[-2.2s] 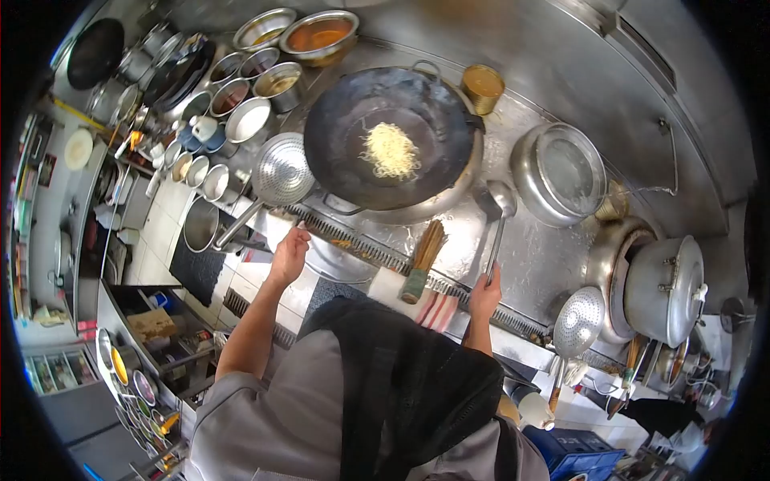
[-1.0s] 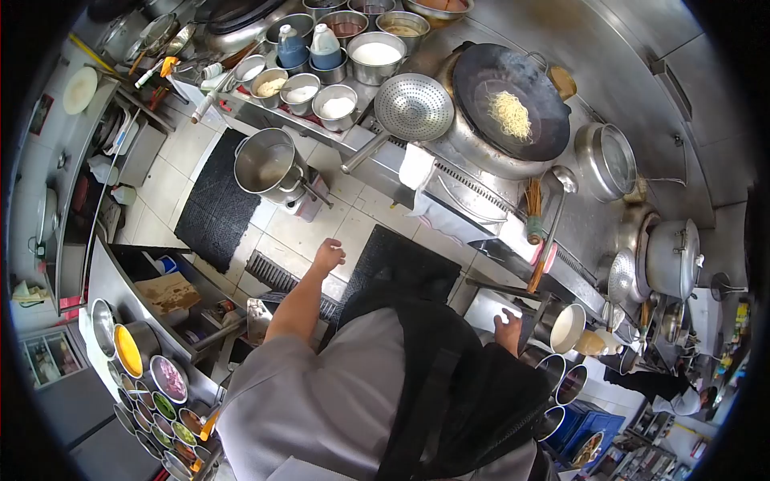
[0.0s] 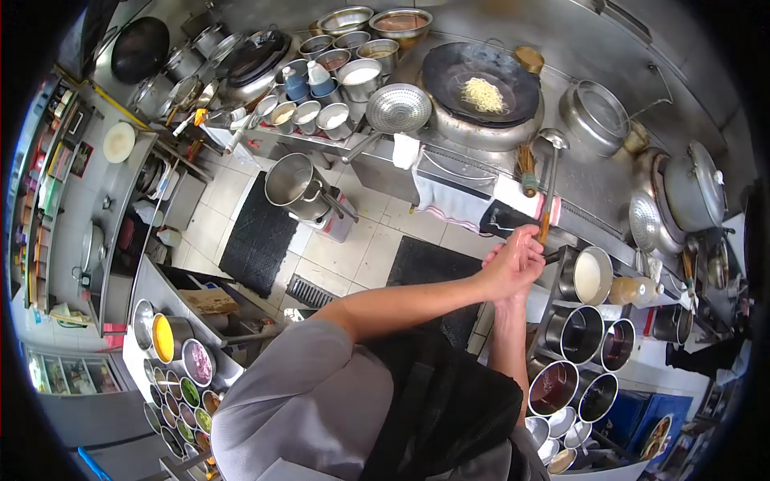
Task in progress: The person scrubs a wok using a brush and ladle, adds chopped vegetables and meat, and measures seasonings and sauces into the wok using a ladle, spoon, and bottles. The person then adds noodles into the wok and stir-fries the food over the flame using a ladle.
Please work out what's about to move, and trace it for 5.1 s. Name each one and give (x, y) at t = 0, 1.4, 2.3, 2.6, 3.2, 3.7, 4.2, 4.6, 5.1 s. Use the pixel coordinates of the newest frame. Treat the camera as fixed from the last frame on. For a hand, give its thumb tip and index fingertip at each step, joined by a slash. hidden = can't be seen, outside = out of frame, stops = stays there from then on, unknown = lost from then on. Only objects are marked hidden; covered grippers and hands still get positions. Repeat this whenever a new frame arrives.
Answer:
left hand: (540, 266)/(537, 232) (433, 245)/(433, 239) (411, 218)/(455, 197) (397, 143)/(435, 168) (398, 212)/(397, 199) (422, 195)/(415, 192) (415, 190)/(420, 191) (432, 197)/(444, 197) (442, 207)/(455, 211)
right hand: (527, 254)/(508, 235) (415, 230)/(419, 230) (364, 251)/(384, 157) (353, 250)/(392, 203) (469, 269)/(485, 257) (435, 278)/(443, 274) (406, 210)/(407, 213) (446, 188)/(441, 194) (439, 183)/(450, 195)

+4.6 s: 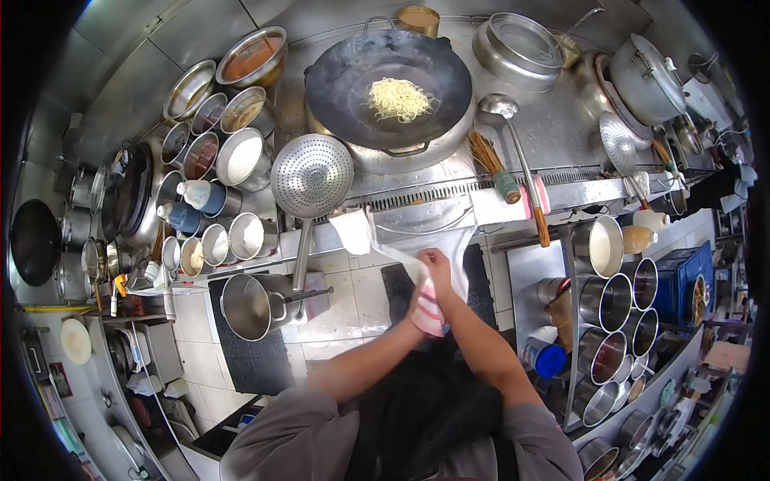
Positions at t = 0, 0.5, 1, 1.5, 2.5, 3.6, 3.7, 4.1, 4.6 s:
white towel with pink stripes: (431, 277) (434, 268) (424, 282) (425, 263) (432, 264) (428, 261) (429, 260) (426, 261) (419, 278)
left hand: (417, 273)/(431, 268) (427, 266)/(440, 257) (425, 268)/(438, 260) (432, 265)/(440, 261) (437, 266)/(447, 265) (436, 266)/(447, 261) (438, 267)/(447, 260) (436, 265)/(445, 257) (448, 287)/(445, 270)
right hand: (423, 249)/(419, 254) (422, 266)/(433, 255) (423, 284)/(436, 257) (410, 271)/(420, 256) (430, 296)/(434, 267) (422, 274)/(422, 271) (423, 276)/(430, 270) (412, 302)/(425, 281) (449, 272)/(460, 272)

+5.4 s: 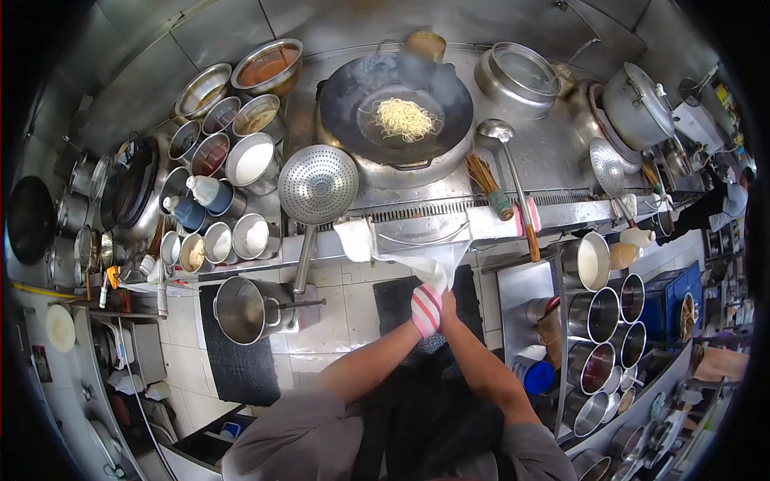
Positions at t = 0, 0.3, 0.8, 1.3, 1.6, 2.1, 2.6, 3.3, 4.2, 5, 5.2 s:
long steel ladle: (515, 178) (515, 178) (515, 178) (515, 178) (515, 178) (515, 178) (513, 169) (527, 166) (456, 125) (448, 141) (484, 139)
white towel with pink stripes: (428, 283) (418, 272) (433, 283) (428, 271) (410, 280) hidden hidden hidden hidden hidden hidden
folded white cloth: (354, 239) (354, 239) (354, 239) (354, 239) (354, 239) (355, 238) (354, 232) (364, 216) (407, 175) (389, 186) (380, 199)
pile of pale noodles: (404, 119) (404, 119) (404, 119) (404, 119) (404, 119) (404, 119) (404, 119) (404, 119) (386, 109) (402, 111) (403, 106)
left hand: (449, 287)/(447, 284) (409, 268)/(427, 268) (435, 273)/(451, 277) (433, 293)/(432, 278) (383, 316)/(376, 313) (355, 240)/(340, 237) (360, 229)/(345, 218) (351, 206)/(363, 198) (406, 155)/(402, 156) (375, 172)/(390, 170) (365, 184)/(383, 181)
right hand: (439, 276)/(427, 284) (419, 292)/(425, 294) (438, 258)/(435, 269) (427, 280)/(426, 274) (431, 328)/(431, 323) (526, 245)/(541, 227) (530, 232)/(540, 203) (547, 219)/(551, 209) (496, 171)/(495, 154) (512, 169)/(499, 148) (551, 166)/(539, 146)

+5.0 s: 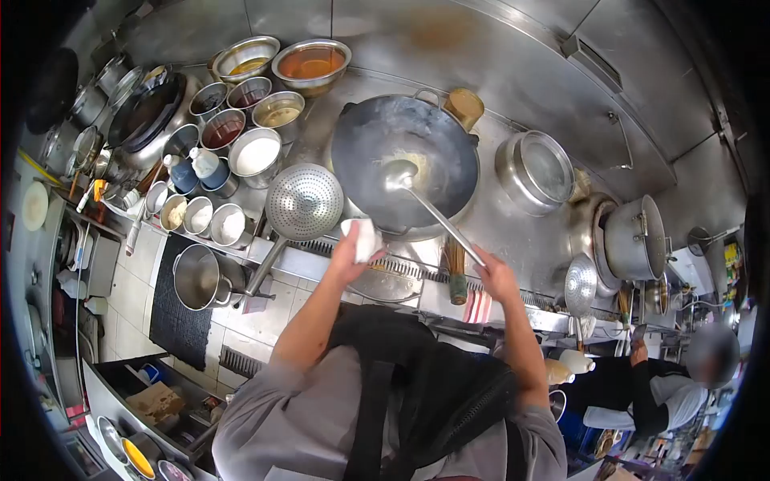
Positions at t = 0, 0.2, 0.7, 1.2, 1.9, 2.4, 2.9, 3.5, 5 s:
long steel ladle: (436, 214) (468, 227) (476, 232) (454, 178) (494, 237) (456, 206) (431, 175) (497, 228) (449, 249)
folded white cloth: (362, 238) (349, 248) (352, 258) (336, 270) (354, 239) (380, 230) stops
pile of pale noodles: (407, 170) (407, 168) (394, 158) (398, 166) (413, 181) (395, 170) (402, 169) (410, 176) (403, 171)
left hand: (354, 223)/(369, 224) (340, 231)/(358, 232) (344, 245)/(359, 243) (337, 260)/(344, 254) (334, 223)/(364, 224) (387, 217)/(385, 217) stops
right hand: (479, 269)/(475, 245) (514, 282)/(512, 260) (507, 286)/(509, 263) (460, 219)/(463, 205) (536, 296)/(537, 272) (482, 257)/(485, 240) (451, 223)/(455, 208) (538, 288)/(539, 264) (496, 311)/(492, 292)

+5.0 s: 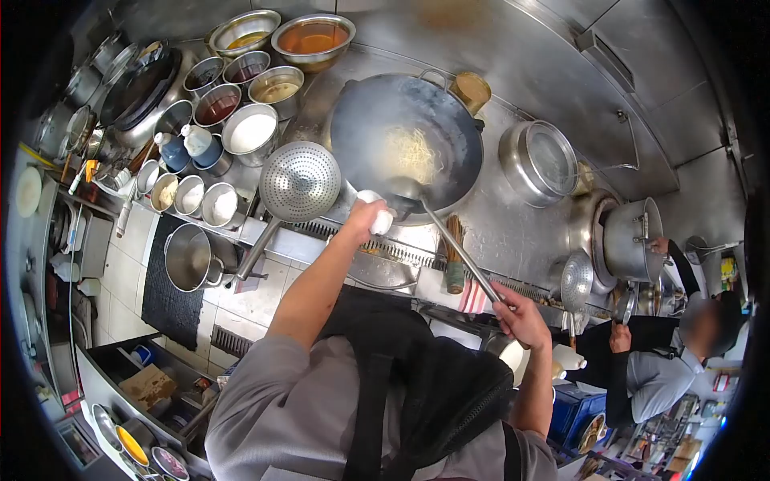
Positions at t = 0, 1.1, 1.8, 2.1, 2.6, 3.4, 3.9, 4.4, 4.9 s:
long steel ladle: (450, 238) (423, 171) (506, 232) (459, 193) (469, 207) (472, 245) (476, 190) (495, 263) (483, 265)
pile of pale noodles: (408, 155) (404, 160) (423, 149) (403, 149) (411, 155) (418, 154) (409, 136) (414, 161) (413, 150)
right hand: (495, 306)/(493, 286) (442, 226)/(444, 209) (542, 293)/(544, 271) (481, 251)/(485, 231) (480, 283)/(488, 267) (508, 309)/(511, 287) (477, 264)/(485, 247) (478, 319)/(489, 309) (456, 323)/(477, 307)

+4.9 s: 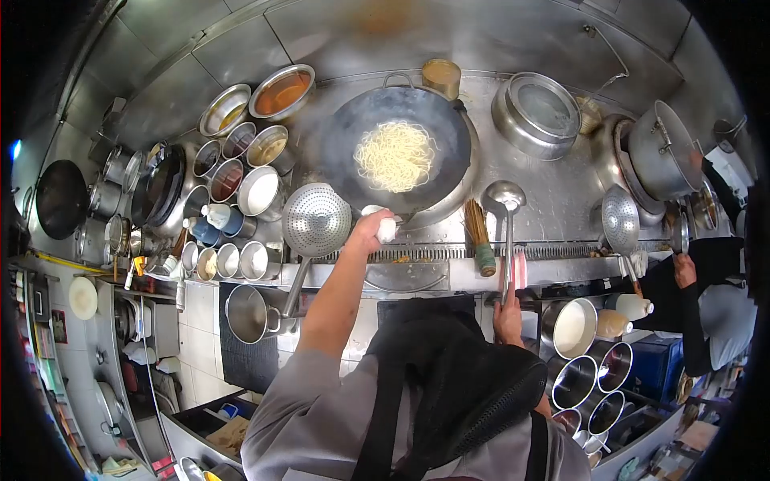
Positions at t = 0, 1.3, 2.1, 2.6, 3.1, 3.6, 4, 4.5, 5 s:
long steel ladle: (508, 238) (394, 116) (304, 114) (235, 119) (365, 174) (345, 201) (330, 225) (356, 230) (356, 238)
folded white cloth: (383, 224) (347, 263) (345, 273) (349, 275) (358, 266) stops
large black wok: (396, 150) (369, 174) (360, 175) (348, 161) (366, 177) (360, 176) stops
pile of pale noodles: (396, 155) (339, 203) (313, 220) (298, 236) stops
left hand: (391, 211)/(391, 211) (350, 254)/(351, 252) (347, 265)/(352, 263) (349, 265)/(362, 263) (363, 259)/(364, 254) (357, 260)/(361, 255) stops
right hand: (498, 305)/(515, 282) (434, 158)/(432, 127) (352, 130)/(337, 101) (282, 120)/(264, 98) (394, 231)/(407, 209) (377, 254)/(384, 231) (374, 271)/(376, 249) (386, 282)/(389, 263) (387, 286)/(393, 268)

